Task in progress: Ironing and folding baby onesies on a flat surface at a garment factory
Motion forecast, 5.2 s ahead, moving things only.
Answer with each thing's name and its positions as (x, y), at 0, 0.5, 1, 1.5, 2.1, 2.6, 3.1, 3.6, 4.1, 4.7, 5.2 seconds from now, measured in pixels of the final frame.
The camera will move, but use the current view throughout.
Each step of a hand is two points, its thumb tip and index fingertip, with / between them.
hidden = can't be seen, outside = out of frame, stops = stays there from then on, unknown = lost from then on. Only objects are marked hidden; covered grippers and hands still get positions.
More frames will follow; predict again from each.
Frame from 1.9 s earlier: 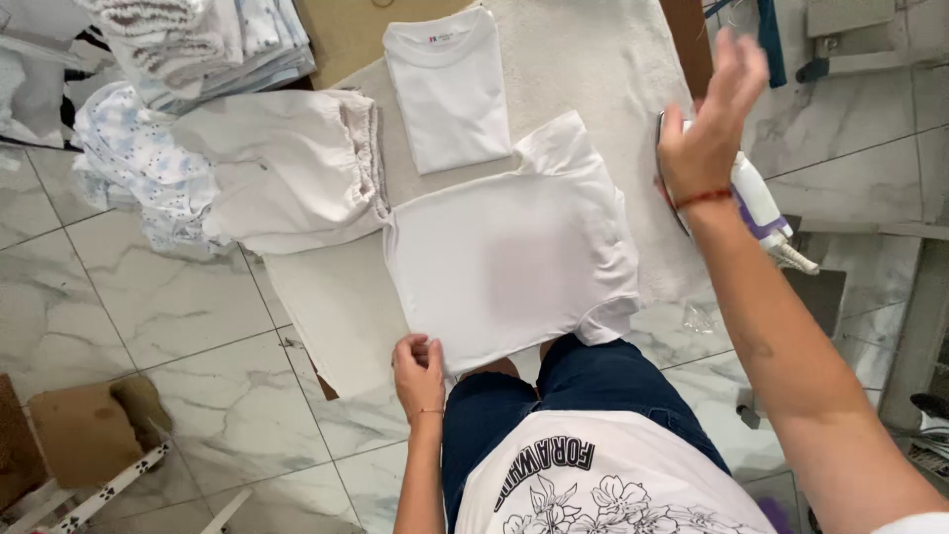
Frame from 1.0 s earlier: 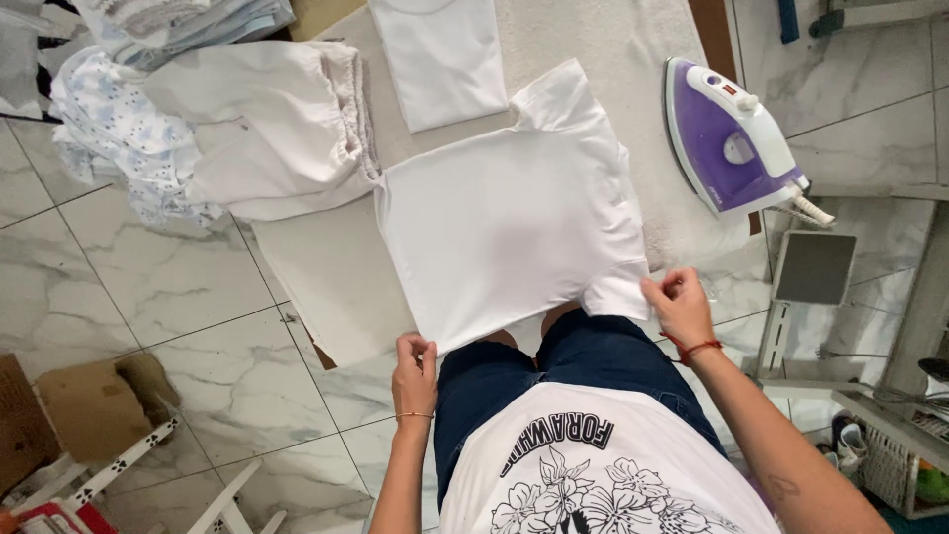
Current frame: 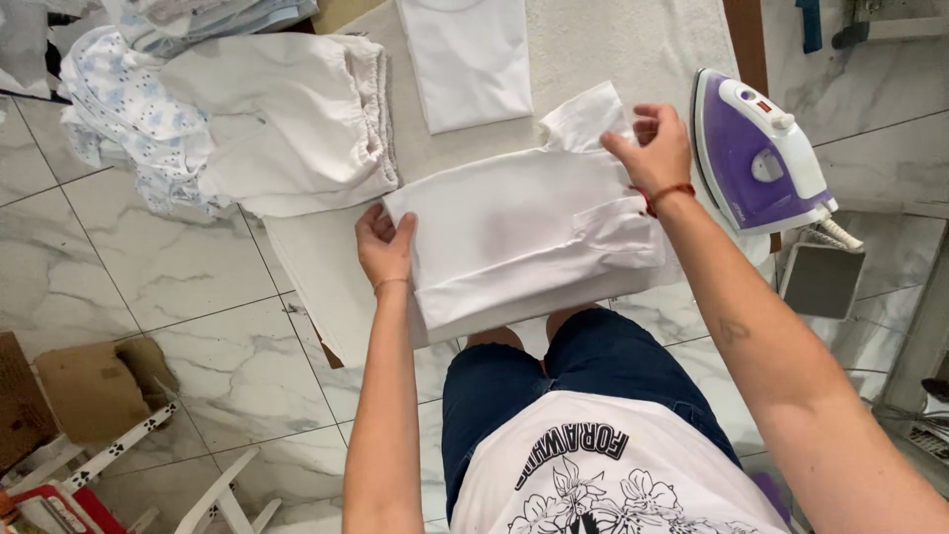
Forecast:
white baby T-shirt: (522, 230) (528, 253) (532, 260) (546, 254) (597, 239) (591, 237) (586, 232) (577, 234) (570, 199) (553, 212) (543, 223)
left hand: (412, 214)/(377, 207) (399, 292)/(419, 284) (440, 266)/(414, 278) (441, 282)/(423, 292) (554, 218)/(545, 195) (546, 200)/(526, 217) (578, 280)/(582, 248) (550, 266)/(506, 239) (608, 255)/(605, 258) (561, 295)/(548, 268) (499, 269)/(486, 276)
right hand: (605, 137)/(638, 110) (655, 232)/(640, 240) (552, 241)/(571, 184) (473, 315)/(461, 263) (643, 223)/(638, 209) (643, 217)/(639, 206) (645, 211)/(644, 205) (625, 225)/(621, 208) (672, 166)/(633, 165) (605, 169)/(613, 166) (516, 148)/(523, 147)

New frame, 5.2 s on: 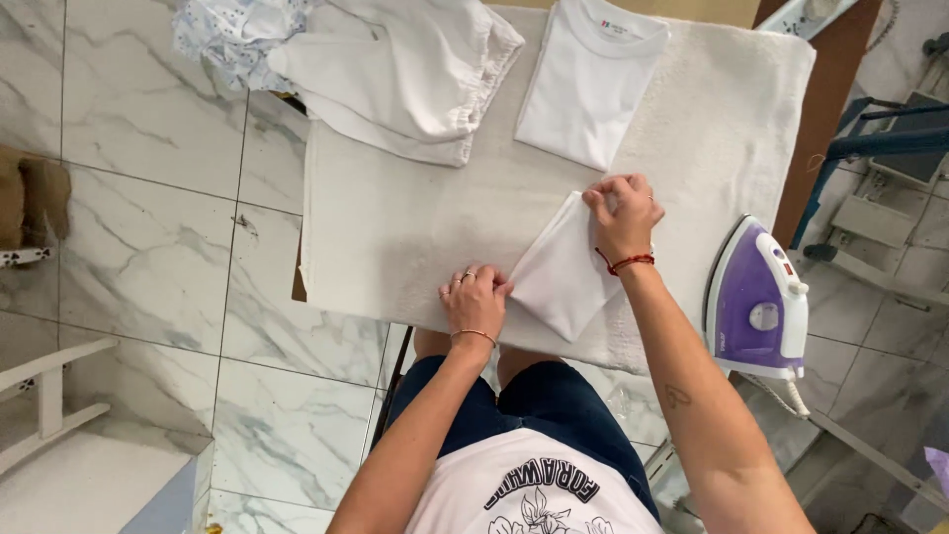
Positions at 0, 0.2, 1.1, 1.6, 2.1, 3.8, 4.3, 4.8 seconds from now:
white baby T-shirt: (571, 267) (566, 269) (622, 89) (588, 90) outside stops
left hand: (513, 287)/(499, 287) (509, 285)/(496, 283) (572, 85)/(561, 22) (483, 249)/(461, 209) (385, 236)/(379, 215) outside (229, 3)/(224, 6) outside
right hand: (588, 192)/(595, 194) (576, 192)/(599, 189) (644, 105)/(672, 96) (607, 82)/(620, 82) outside (405, 108)/(427, 77) (413, 106)/(439, 88) (436, 149)/(471, 115)

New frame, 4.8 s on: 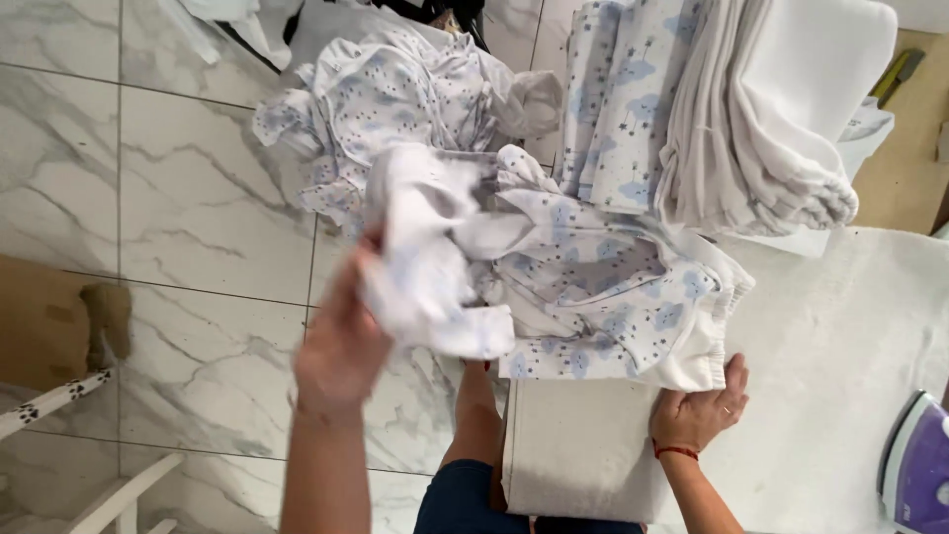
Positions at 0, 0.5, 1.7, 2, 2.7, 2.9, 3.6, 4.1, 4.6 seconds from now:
purple and white iron: (919, 467) (919, 467) (919, 467) (919, 467) (919, 467) (919, 467) (919, 467) (919, 467) outside
blue cloud-print onesie: (430, 252) (641, 298) (669, 325) stops
blue cloud-print wrap onesie: hidden (376, 129) (399, 272) outside outside outside (831, 447) (839, 436) (895, 468)
left hand: (353, 318)/(365, 244) (573, 286)/(566, 269) (404, 299)/(376, 243) outside outside outside (765, 483)/(765, 464) (836, 532)/(828, 528) (895, 423)/(907, 420)
right hand: (686, 385)/(728, 357) (669, 366)/(723, 340) (683, 392)/(745, 363) outside/(815, 470) outside outside (845, 487)/(853, 482) outside outside

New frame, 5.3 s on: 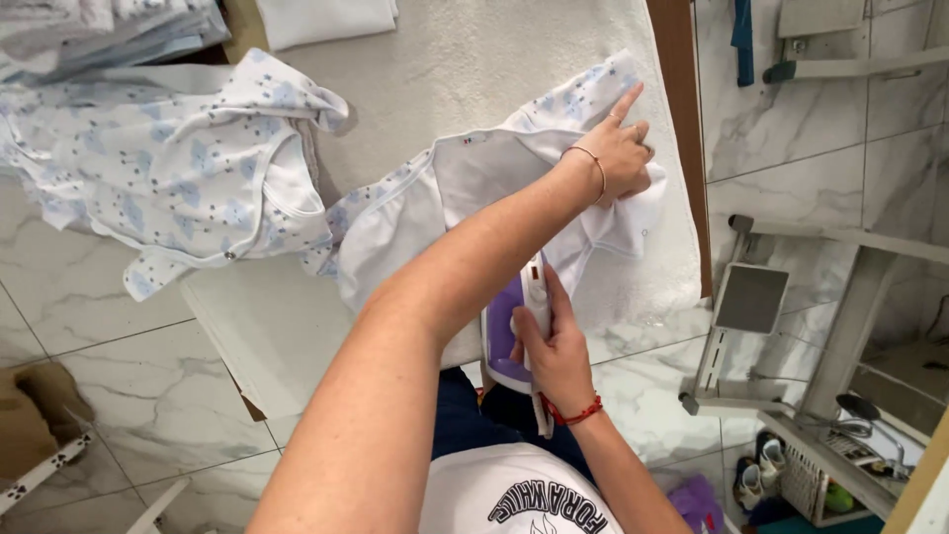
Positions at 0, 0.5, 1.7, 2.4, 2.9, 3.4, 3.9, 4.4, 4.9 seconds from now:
purple and white iron: (516, 326) (518, 195) (461, 255) (508, 203) (493, 196) (497, 234) (489, 238) (508, 209) (494, 283)
blue cloud-print wrap onesie: (489, 193) (477, 222) (474, 214) (461, 236) (464, 226) (475, 223) stops
left hand: (616, 189)/(618, 187) (445, 115)/(456, 102) (388, 189)/(373, 183) stops
right hand: (520, 313)/(547, 268) (520, 192)/(535, 142) (453, 257)/(455, 205) (509, 203)/(517, 156) (484, 192)/(511, 142) (489, 234)/(512, 186) (477, 235)/(501, 189) (497, 192)/(530, 145) (494, 305)/(471, 266)

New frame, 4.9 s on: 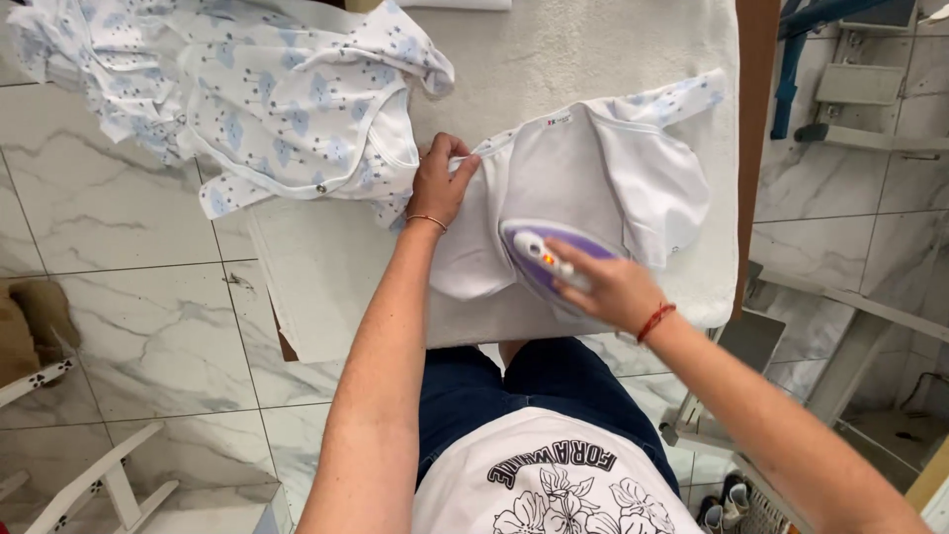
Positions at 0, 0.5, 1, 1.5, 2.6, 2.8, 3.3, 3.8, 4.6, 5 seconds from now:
purple and white iron: (560, 264) (578, 206) (580, 218) (581, 230) (564, 233) (547, 235) (704, 288) (722, 277) (619, 259) (577, 202)
blue cloud-print wrap onesie: (556, 200) (557, 232) (562, 220) (564, 219) (562, 211) (566, 212) (599, 207) (586, 211) (578, 206) (585, 212)
left hand: (477, 158)/(464, 154) (569, 325)/(582, 320) (593, 317)/(585, 311) (615, 309)/(613, 312) (440, 270)/(406, 265) (445, 274)/(430, 275) (637, 276)/(620, 257) (610, 308)/(635, 288) (508, 158)/(482, 153) (481, 125)/(466, 139)
right hand: (557, 285)/(546, 244) (569, 217)/(561, 168) (574, 240)/(553, 195) (577, 252)/(555, 210) (558, 235)/(575, 192) (536, 237)/(549, 192) (707, 288)/(728, 250) (729, 278)/(755, 238) (617, 264)/(634, 222) (566, 216)/(564, 169)

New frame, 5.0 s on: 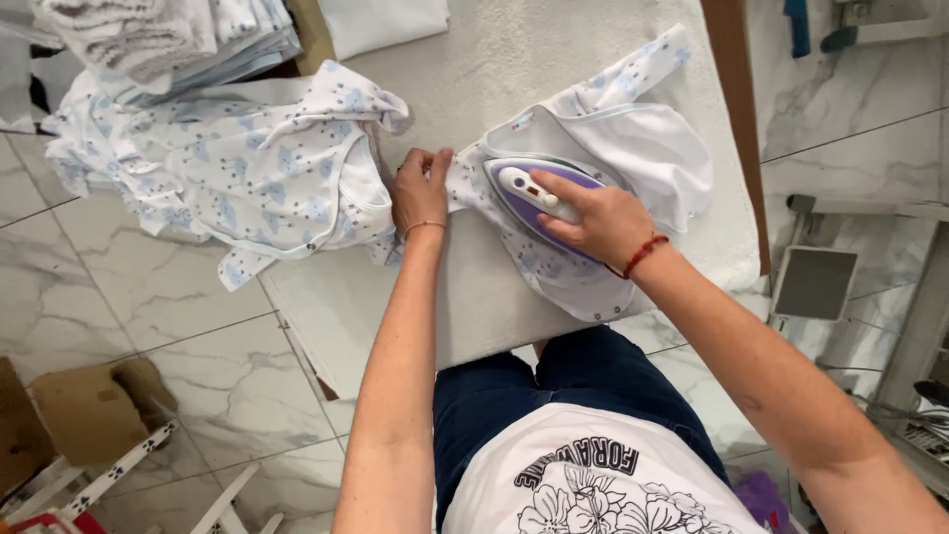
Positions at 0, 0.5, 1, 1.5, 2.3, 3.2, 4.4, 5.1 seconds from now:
purple and white iron: (552, 205) (569, 210) (549, 258) (533, 231) (582, 241) (573, 243) (763, 274) (752, 264)
blue cloud-print wrap onesie: (571, 208) (569, 210) (565, 206) (576, 197) (575, 199) (558, 193) (586, 198) (576, 220)
left hand: (448, 149)/(439, 164) (543, 290)/(529, 286) (458, 187)/(440, 169) (442, 170)/(431, 173) (444, 171)/(433, 173) (445, 170)/(435, 172) (616, 211)/(573, 204) (436, 283)/(435, 283)
right hand: (544, 221)/(532, 175) (567, 227)/(556, 180) (538, 274)/(539, 224) (519, 242)/(515, 192) (573, 254)/(578, 209) (562, 241)/(587, 201) (761, 265)/(793, 230) (690, 166)/(705, 119)

